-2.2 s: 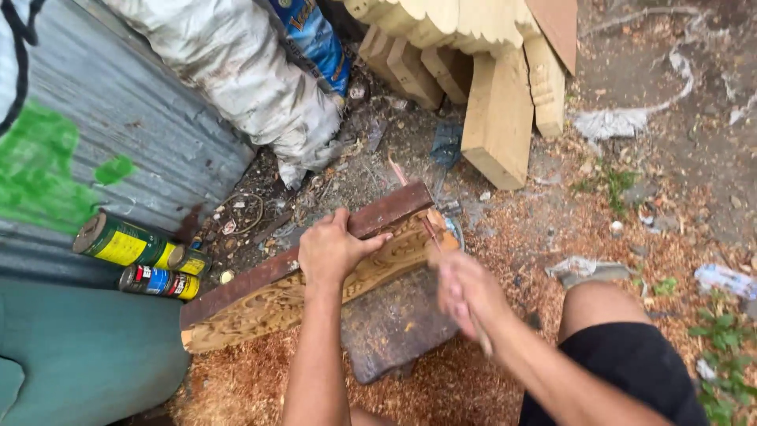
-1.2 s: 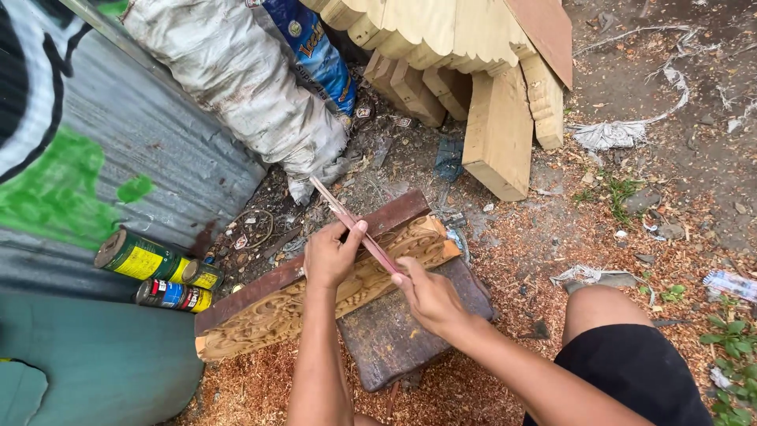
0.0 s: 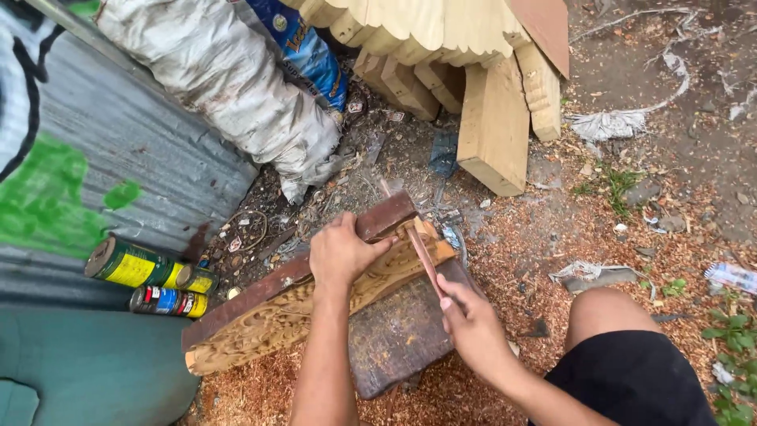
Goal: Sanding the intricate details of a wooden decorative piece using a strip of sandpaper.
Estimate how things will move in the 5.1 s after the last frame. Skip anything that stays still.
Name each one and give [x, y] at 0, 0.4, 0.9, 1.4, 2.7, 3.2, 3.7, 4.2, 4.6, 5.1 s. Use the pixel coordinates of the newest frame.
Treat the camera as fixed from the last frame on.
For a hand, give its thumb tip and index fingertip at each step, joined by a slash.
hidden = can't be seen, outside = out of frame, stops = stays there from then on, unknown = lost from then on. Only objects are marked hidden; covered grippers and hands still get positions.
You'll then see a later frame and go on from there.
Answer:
thin stick wrapped in reddish sandpaper: [419, 246] [421, 249] [405, 209] [408, 198] [401, 182] [391, 191] [431, 253] [419, 208] stops
right hand: [437, 296]/[429, 278] [442, 302]/[432, 282] [429, 238]/[412, 237] [429, 261]/[416, 249] [429, 234]/[411, 229] [422, 247]/[413, 238] [451, 287]/[443, 266] [439, 245]/[434, 235] [435, 236]/[430, 223] [441, 242]/[436, 229]

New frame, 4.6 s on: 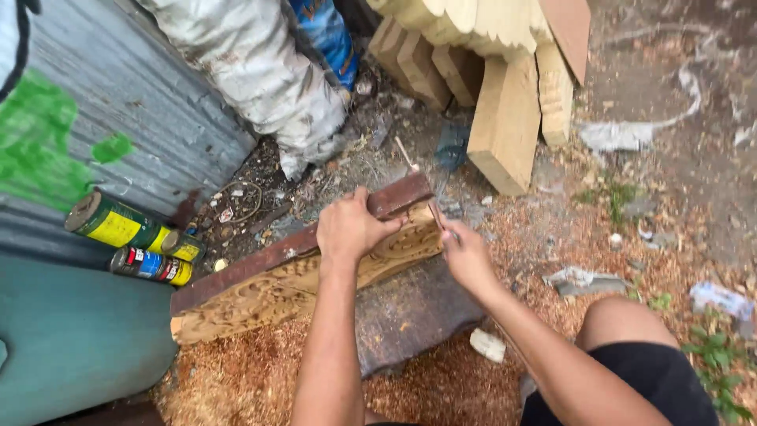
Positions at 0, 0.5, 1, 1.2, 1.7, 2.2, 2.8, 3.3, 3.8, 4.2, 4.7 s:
thin stick wrapped in reddish sandpaper: [427, 195] [429, 199] [457, 243] [466, 247] [442, 216] [416, 173] [458, 245] [475, 209] [445, 212] [449, 219] [433, 185]
right hand: [444, 231]/[439, 218] [449, 238]/[444, 224] [478, 302]/[473, 271] [494, 291]/[491, 261] [458, 251]/[454, 236] [446, 222]/[438, 205] [473, 279]/[468, 262] [523, 240]/[511, 228] [465, 243]/[459, 236] [474, 249]/[464, 237] [452, 233]/[447, 218]

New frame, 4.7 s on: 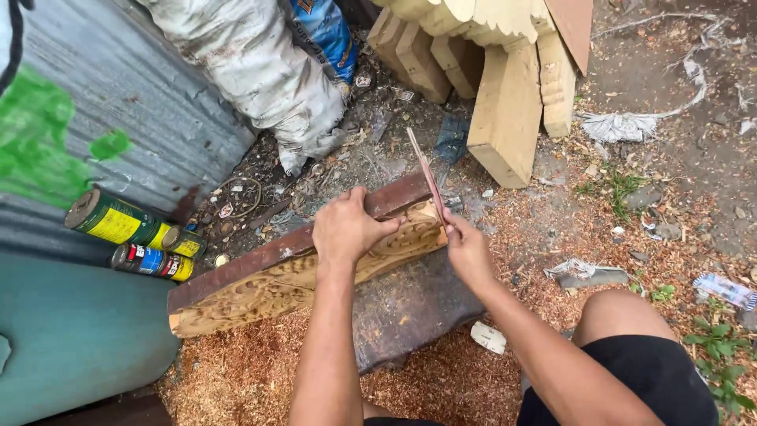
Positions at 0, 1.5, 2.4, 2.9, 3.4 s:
carved wooden panel with dark red edge: [305, 266] [302, 264] [341, 229] [311, 257] [302, 267]
thin stick wrapped in reddish sandpaper: [428, 180] [443, 199] [473, 107] [466, 198] [505, 167]
left hand: [402, 225]/[362, 201] [395, 219]/[354, 206] [414, 191]/[353, 142] [427, 174]/[375, 130] [408, 174]/[378, 184]
right hand: [448, 228]/[443, 212] [472, 253]/[469, 233] [492, 181]/[496, 155] [482, 218]/[486, 196] [505, 256]/[506, 228]

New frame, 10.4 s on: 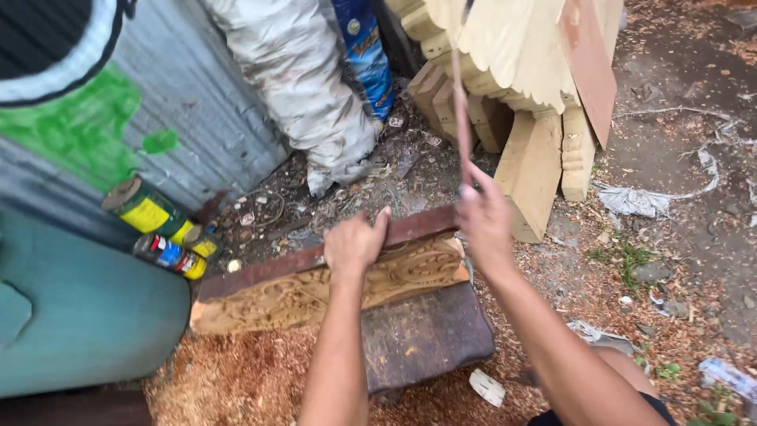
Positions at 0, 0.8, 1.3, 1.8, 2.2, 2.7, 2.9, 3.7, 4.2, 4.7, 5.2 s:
carved wooden panel with dark red edge: [331, 279] [328, 268] [324, 270] [325, 271] [326, 270] [326, 278] [325, 275] [329, 281] [336, 276] [337, 272] [340, 267]
thin stick wrapped in reddish sandpaper: [461, 118] [454, 229] [440, 201] [460, 241] [457, 229] [460, 262] [446, 221] [457, 247] [539, 267] [510, 268] [522, 272]
left hand: [389, 206]/[367, 223] [394, 208]/[369, 233] [420, 249]/[379, 233] [422, 245]/[381, 231] [420, 245]/[381, 239] [420, 246]/[379, 235] [420, 247]/[377, 234] [418, 251]/[376, 240] [414, 242]/[376, 230] [415, 239]/[367, 211] [414, 228]/[380, 190]
right hand: [462, 190]/[459, 167] [468, 275]/[465, 269] [462, 249]/[455, 239] [474, 281]/[463, 292] [473, 284]/[472, 270] [467, 307]/[468, 287] [458, 269]/[456, 255] [460, 271]/[462, 264] [549, 305]/[551, 293] [529, 310]/[528, 301] [546, 310]/[547, 300]

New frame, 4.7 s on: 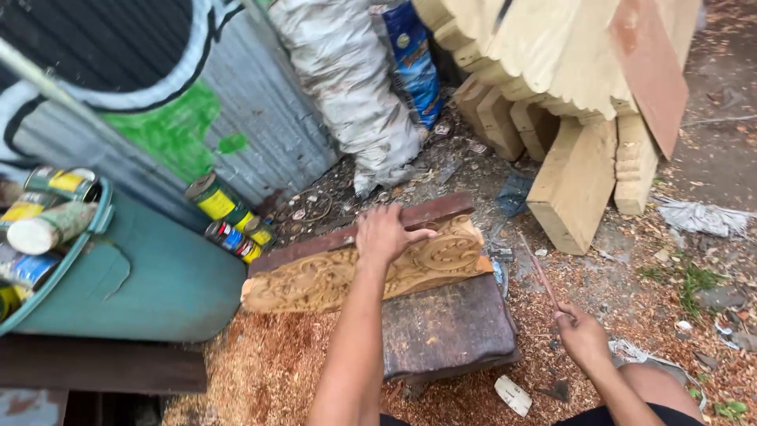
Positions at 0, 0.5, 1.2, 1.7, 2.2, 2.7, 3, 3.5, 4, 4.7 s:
carved wooden panel with dark red edge: [364, 260] [366, 256] [362, 259] [385, 254] [376, 257] [377, 248] [363, 256] [374, 249] [377, 243] [375, 242]
thin stick wrapped in reddish sandpaper: [539, 273] [551, 278] [599, 284] [554, 273] [497, 325] [458, 259] [462, 277] [442, 264] [450, 258] [451, 258]
left hand: [435, 233]/[394, 207] [432, 221]/[406, 188] [386, 256]/[356, 231] [421, 242]/[389, 229] [403, 239]/[388, 218] [405, 237]/[377, 221] [397, 235]/[370, 221] [399, 236]/[376, 226] [398, 236]/[376, 220] [402, 237]/[378, 227]
right hand: [557, 316]/[558, 307] [574, 316]/[577, 308] [602, 311]/[610, 319] [562, 311]/[555, 316] [537, 372]/[531, 375] [463, 273]/[468, 279] [473, 291]/[477, 292] [449, 274]/[459, 281] [453, 266]/[459, 273] [451, 258]/[464, 268]

